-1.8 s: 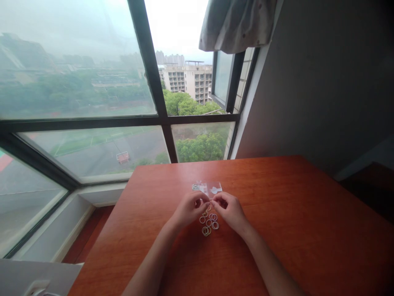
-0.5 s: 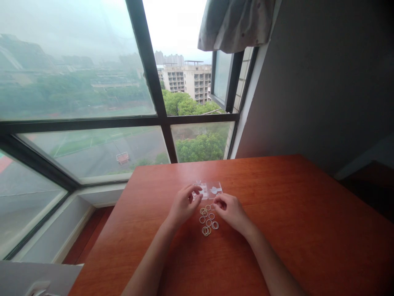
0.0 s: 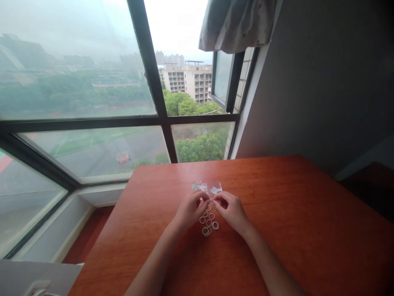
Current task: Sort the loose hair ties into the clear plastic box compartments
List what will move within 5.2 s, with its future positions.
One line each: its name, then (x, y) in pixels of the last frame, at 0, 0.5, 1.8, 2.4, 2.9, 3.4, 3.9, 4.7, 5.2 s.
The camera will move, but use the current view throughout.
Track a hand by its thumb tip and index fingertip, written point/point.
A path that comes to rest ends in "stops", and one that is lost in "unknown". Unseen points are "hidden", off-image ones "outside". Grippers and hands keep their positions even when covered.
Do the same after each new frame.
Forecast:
pale hair tie: (211, 216) (211, 216) (211, 205) (210, 202) hidden hidden hidden hidden hidden
lilac hair tie: (215, 225) (215, 225) (215, 225) (215, 225) (215, 225) (215, 225) (215, 226) (215, 225) (212, 207)
left hand: (207, 201)/(208, 203) (192, 192)/(193, 193) (206, 200)/(206, 200) (208, 206)/(209, 208) (192, 194)/(194, 195) (192, 194)/(194, 194) (191, 191)/(192, 190) (192, 192)/(194, 192) (207, 201)/(208, 201)
right hand: (215, 201)/(215, 204) (215, 204)/(213, 206) (214, 204)/(214, 207) (212, 205)/(213, 208) (213, 206)/(212, 209) (218, 220)/(215, 219) (217, 228)/(216, 223) (219, 223)/(217, 224) (216, 207)/(215, 209)

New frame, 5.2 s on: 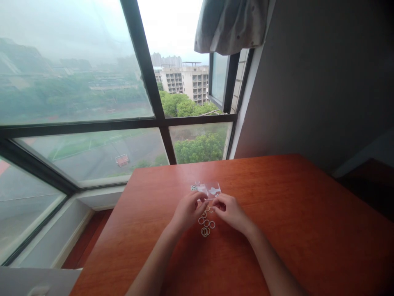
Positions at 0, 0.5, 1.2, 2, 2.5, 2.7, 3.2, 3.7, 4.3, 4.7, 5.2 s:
lilac hair tie: (211, 208) (209, 200) hidden hidden hidden hidden hidden hidden hidden hidden hidden
pale pink hair tie: (212, 224) (212, 224) (212, 224) (212, 214) (209, 202) (199, 194) hidden hidden hidden hidden hidden
pale hair tie: (204, 215) (204, 215) (204, 215) (204, 215) (204, 215) (204, 215) (204, 215) (206, 215) (208, 201) (199, 195) hidden
left hand: (205, 202)/(207, 202) (203, 201)/(205, 203) (193, 193)/(195, 192) (195, 193)/(197, 193) (206, 203)/(209, 204) (199, 196)/(201, 197) (195, 194)/(197, 193) (193, 192)/(194, 193) (205, 203)/(207, 205) (198, 197)/(199, 198) (195, 195)/(197, 195)
right hand: (215, 208)/(214, 209) (215, 202)/(214, 204) (215, 224)/(214, 221) (215, 214)/(214, 215) (213, 203)/(213, 205) (213, 205)/(213, 207) (209, 211)/(208, 213) (209, 215)/(208, 215) (211, 202)/(212, 205) (212, 205)/(211, 207) (210, 213)/(209, 214)

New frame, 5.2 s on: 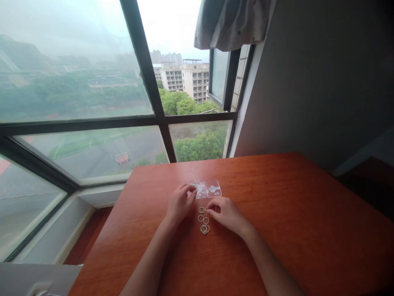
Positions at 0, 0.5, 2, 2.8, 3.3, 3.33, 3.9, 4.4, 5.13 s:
pale hair tie: (201, 218) (201, 218) (201, 218) (209, 198) (198, 192) (198, 192) hidden hidden hidden
cream hair tie: (206, 229) (206, 229) (206, 229) (206, 229) (206, 229) (206, 229) (206, 227) (206, 223) (208, 198)
yellow hair tie: (203, 229) (203, 229) (203, 229) (203, 229) (203, 229) (203, 229) (203, 229) (205, 224) (203, 217)
yellow hair tie: (204, 230) (204, 230) (204, 230) (204, 230) (204, 230) (204, 230) (204, 230) (206, 225) (207, 220)
left hand: (195, 192)/(197, 193) (196, 192)/(197, 194) (193, 190)/(194, 189) (206, 200)/(207, 202) (197, 194)/(198, 195) (196, 194)/(198, 195) (188, 189)/(190, 189) (189, 190)/(191, 190) (205, 202)/(207, 204)
right hand: (209, 211)/(208, 212) (210, 222)/(207, 221) (204, 217)/(204, 216) (212, 199)/(212, 202) (211, 202)/(211, 205) (211, 203)/(211, 205) (207, 223)/(206, 222) (210, 222)/(207, 224) (211, 200)/(212, 203)

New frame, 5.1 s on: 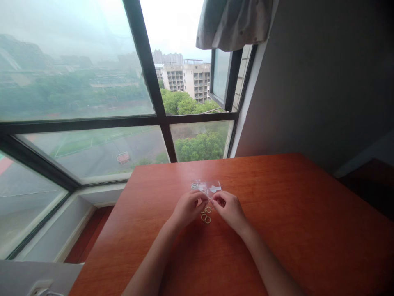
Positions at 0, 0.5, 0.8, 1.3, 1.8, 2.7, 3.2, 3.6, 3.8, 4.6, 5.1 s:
cream hair tie: (209, 198) (199, 192) hidden hidden hidden hidden hidden hidden hidden hidden hidden
yellow hair tie: (208, 210) (208, 210) (208, 210) (208, 209) (209, 211) (203, 195) hidden hidden hidden hidden hidden
yellow hair tie: (204, 217) (204, 217) (204, 217) (204, 217) (204, 217) (204, 217) (204, 217) (204, 217) (204, 217) (206, 216) (210, 198)
left hand: (206, 202)/(208, 204) (196, 194)/(198, 195) (194, 193)/(196, 193) (189, 190)/(191, 190) (190, 190)/(192, 191) (200, 194)/(202, 195) (196, 188)/(197, 188) (196, 191)/(198, 191) (195, 193)/(197, 193) (196, 194)/(199, 191) (207, 201)/(209, 203)
right hand: (212, 200)/(213, 203) (213, 204)/(212, 206) (213, 205)/(212, 207) (212, 209)/(212, 210) (213, 210)/(211, 211) (213, 201)/(212, 203) (212, 205)/(210, 207) (211, 208)/(210, 211) (210, 215)/(208, 215) (210, 214)/(208, 215) (214, 199)/(215, 202)

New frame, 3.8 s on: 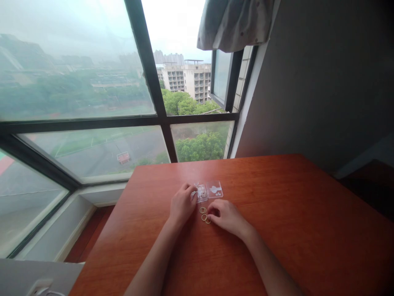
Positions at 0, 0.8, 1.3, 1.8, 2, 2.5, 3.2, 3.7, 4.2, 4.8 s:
yellow hair tie: (204, 217) (207, 216) (210, 198) (201, 189) hidden hidden hidden hidden hidden hidden
yellow hair tie: (208, 220) (208, 220) (208, 220) (208, 220) (208, 220) (208, 218) (209, 217) (211, 199) (200, 190) hidden
left hand: (195, 194)/(197, 193) (196, 194)/(199, 192) (208, 202)/(210, 203) (198, 189)/(200, 190) (199, 189)/(200, 190) (197, 190)/(199, 190) (194, 191)/(196, 191) (208, 200)/(211, 201) (198, 189)/(199, 189) (198, 189)/(199, 189)
right hand: (210, 215)/(209, 216) (210, 214)/(209, 215) (214, 200)/(215, 203) (213, 206)/(211, 207) (213, 206)/(211, 208) (211, 215)/(210, 215) (211, 215)/(212, 216) (214, 200)/(214, 203) (213, 203)/(213, 205) (211, 206)/(211, 209)

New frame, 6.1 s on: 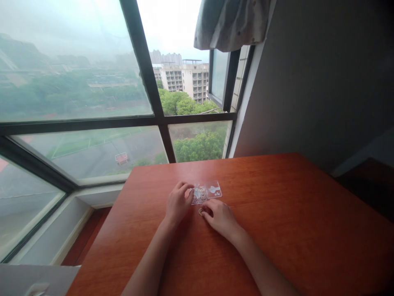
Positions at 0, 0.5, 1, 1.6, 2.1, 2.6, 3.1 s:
cream hair tie: (201, 211) (203, 212) (207, 199) (197, 191) hidden hidden hidden
left hand: (191, 191)/(194, 189) (192, 192)/(194, 190) (203, 201)/(206, 202) (195, 191)/(197, 191) (195, 190)/(196, 189) (192, 191)/(194, 190) (191, 192)/(193, 191)
right hand: (204, 212)/(203, 212) (205, 211)/(205, 213) (209, 200)/(209, 204) (208, 211)/(207, 212) (206, 213)/(207, 214) stops

